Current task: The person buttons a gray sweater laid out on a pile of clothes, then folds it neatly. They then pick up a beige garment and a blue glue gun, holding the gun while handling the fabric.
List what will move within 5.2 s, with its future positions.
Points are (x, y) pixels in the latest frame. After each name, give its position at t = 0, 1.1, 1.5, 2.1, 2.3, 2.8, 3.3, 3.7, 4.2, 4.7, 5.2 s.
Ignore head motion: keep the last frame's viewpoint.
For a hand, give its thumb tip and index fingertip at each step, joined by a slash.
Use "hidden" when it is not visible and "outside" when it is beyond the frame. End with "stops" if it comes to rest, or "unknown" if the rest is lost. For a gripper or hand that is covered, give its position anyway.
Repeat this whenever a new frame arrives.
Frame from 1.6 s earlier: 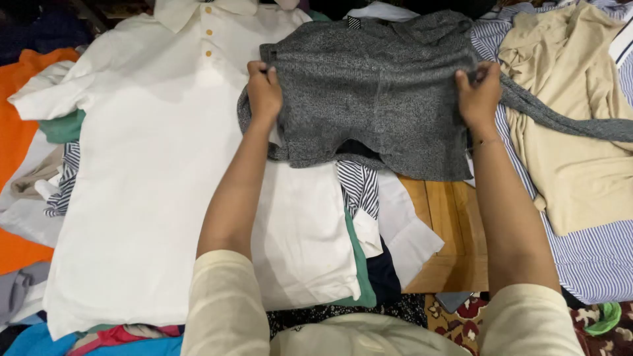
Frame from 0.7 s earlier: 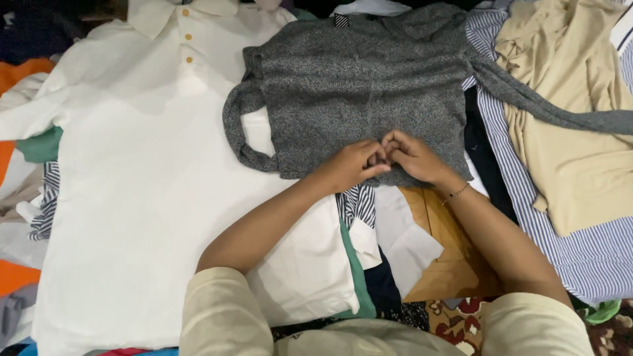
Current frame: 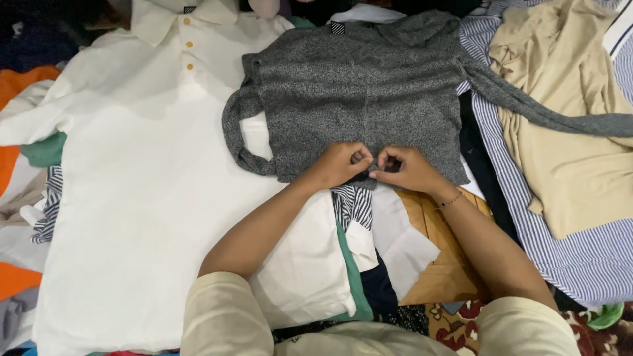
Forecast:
left hand: (369, 161)/(370, 159) (366, 164)/(367, 162) (391, 162)/(365, 147) (368, 129)/(370, 125) (367, 128)/(372, 124) (366, 141)/(372, 131) (364, 128)/(367, 118) (384, 124)/(370, 98) (365, 111)/(366, 108) stops
right hand: (373, 177)/(380, 168) (387, 163)/(384, 169) (392, 140)/(387, 141) (365, 143)/(377, 133) (370, 141)/(375, 135) (377, 140)/(375, 134) (386, 134)/(379, 131) (395, 100)/(386, 99) (370, 112)/(373, 104) (373, 111)/(372, 108) (378, 112)/(371, 110)

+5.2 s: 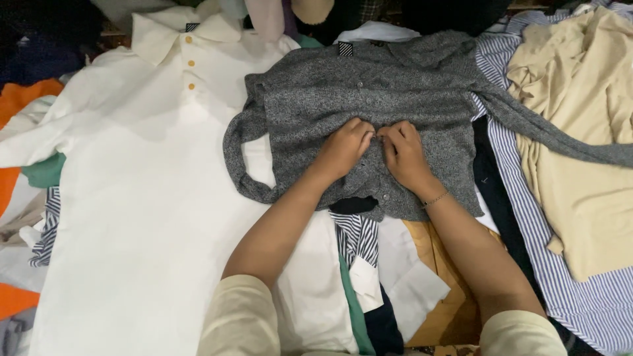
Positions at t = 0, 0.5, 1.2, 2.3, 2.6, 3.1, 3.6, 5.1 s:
gray button-up sweater: (366, 119) (365, 123) (366, 120) (363, 163) (361, 163) (360, 155) stops
left hand: (371, 136)/(373, 132) (334, 135)/(318, 152) (276, 132)/(267, 128) (271, 229)/(261, 229) (347, 229)/(342, 229) (388, 251)/(373, 227) (389, 261)/(367, 238) (369, 239)/(375, 231)
right hand: (385, 138)/(378, 136) (433, 126)/(429, 121) (458, 114)/(466, 108) (477, 221)/(477, 226) (413, 234)/(413, 226) (386, 231)/(380, 223) (383, 237)/(376, 232) (380, 238)/(380, 232)

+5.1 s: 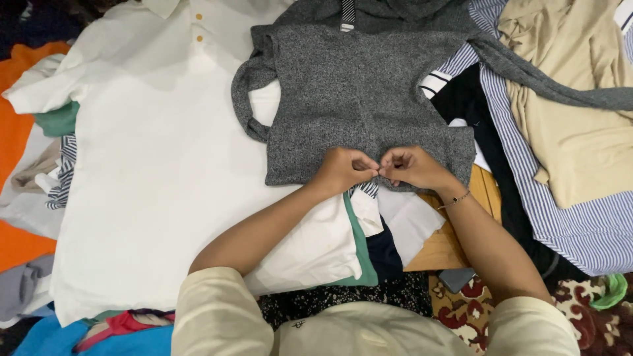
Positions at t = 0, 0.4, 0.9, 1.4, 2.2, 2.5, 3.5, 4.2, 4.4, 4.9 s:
left hand: (372, 172)/(377, 165) (369, 176)/(369, 162) (376, 175)/(369, 150) (383, 146)/(364, 133) (359, 139)/(358, 143) (358, 133)/(353, 138) (361, 110)/(354, 109) (354, 102)/(357, 105) (356, 104)/(357, 105) (370, 83)/(356, 82)
right hand: (382, 175)/(381, 169) (382, 177)/(381, 174) (387, 169)/(384, 165) (383, 131)/(382, 128) (366, 143)/(366, 137) (366, 143)/(366, 138) (375, 102)/(372, 97) (363, 110)/(363, 104) (363, 110)/(363, 103) (383, 83)/(382, 80)

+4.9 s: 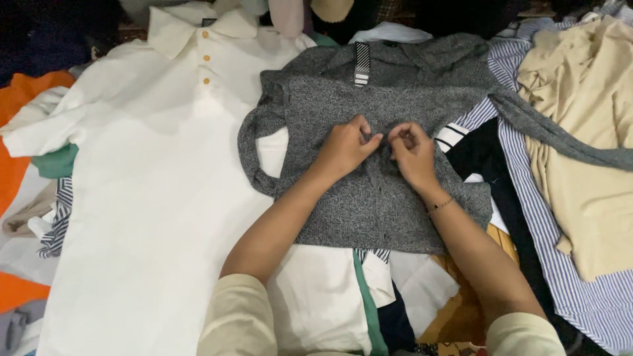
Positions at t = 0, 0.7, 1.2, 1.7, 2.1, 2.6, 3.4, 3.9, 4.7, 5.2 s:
left hand: (380, 139)/(366, 136) (372, 120)/(367, 121) (367, 117)/(368, 117) (368, 117)/(368, 115) (361, 110)/(360, 106) (364, 113)/(370, 104) (367, 125)/(374, 110) (368, 124)/(373, 104) (366, 120)/(367, 104) (388, 151)/(364, 132)
right hand: (393, 135)/(392, 133) (381, 117)/(383, 109) (375, 121)/(376, 118) (374, 120)/(375, 117) (386, 114)/(387, 107) (371, 122)/(376, 115) (373, 123)/(375, 117) (375, 121)/(377, 115) (379, 119)/(381, 116) (391, 130)/(385, 130)

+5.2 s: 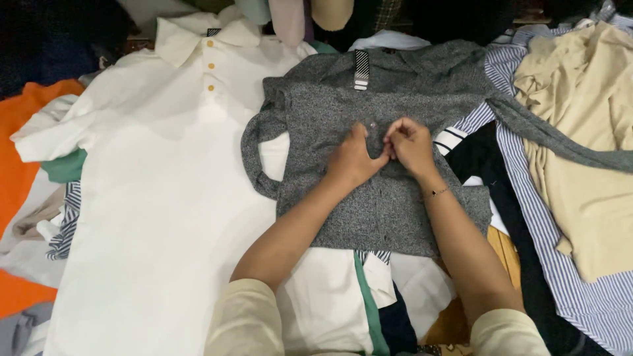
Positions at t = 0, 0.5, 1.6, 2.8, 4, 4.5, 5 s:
left hand: (390, 154)/(365, 137) (367, 162)/(359, 140) (363, 155)/(356, 135) (370, 164)/(373, 142) (388, 198)/(374, 186) (369, 204)/(368, 194) (369, 197)/(373, 191)
right hand: (392, 134)/(386, 135) (378, 156)/(375, 151) (375, 157)/(377, 151) (375, 157)/(379, 151) (385, 177)/(388, 173) (379, 199)/(382, 191) (372, 207)/(380, 200)

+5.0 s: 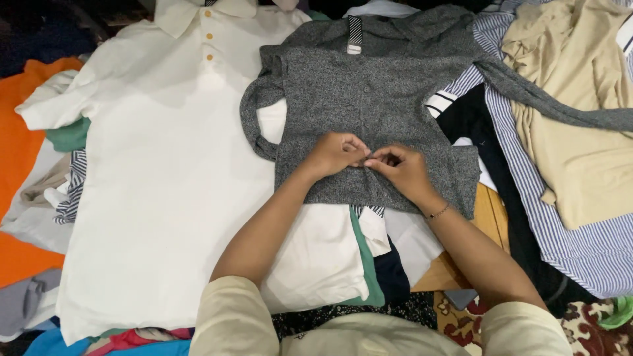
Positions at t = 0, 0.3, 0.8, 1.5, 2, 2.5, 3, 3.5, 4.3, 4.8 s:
left hand: (363, 156)/(366, 152) (363, 154)/(366, 151) (364, 154)/(368, 152) (373, 163)/(372, 152) (376, 158)/(376, 146) (381, 154)/(374, 152) (374, 191)/(366, 195) (371, 187)/(366, 180) (370, 185)/(376, 178) (375, 195)/(381, 171)
right hand: (366, 165)/(373, 158) (371, 162)/(373, 156) (373, 158)/(373, 154) (377, 156)/(373, 153) (378, 150)/(374, 152) (392, 141)/(385, 152) (383, 190)/(381, 189) (376, 197)/(375, 189) (379, 193)/(379, 188) (383, 190)/(381, 185)

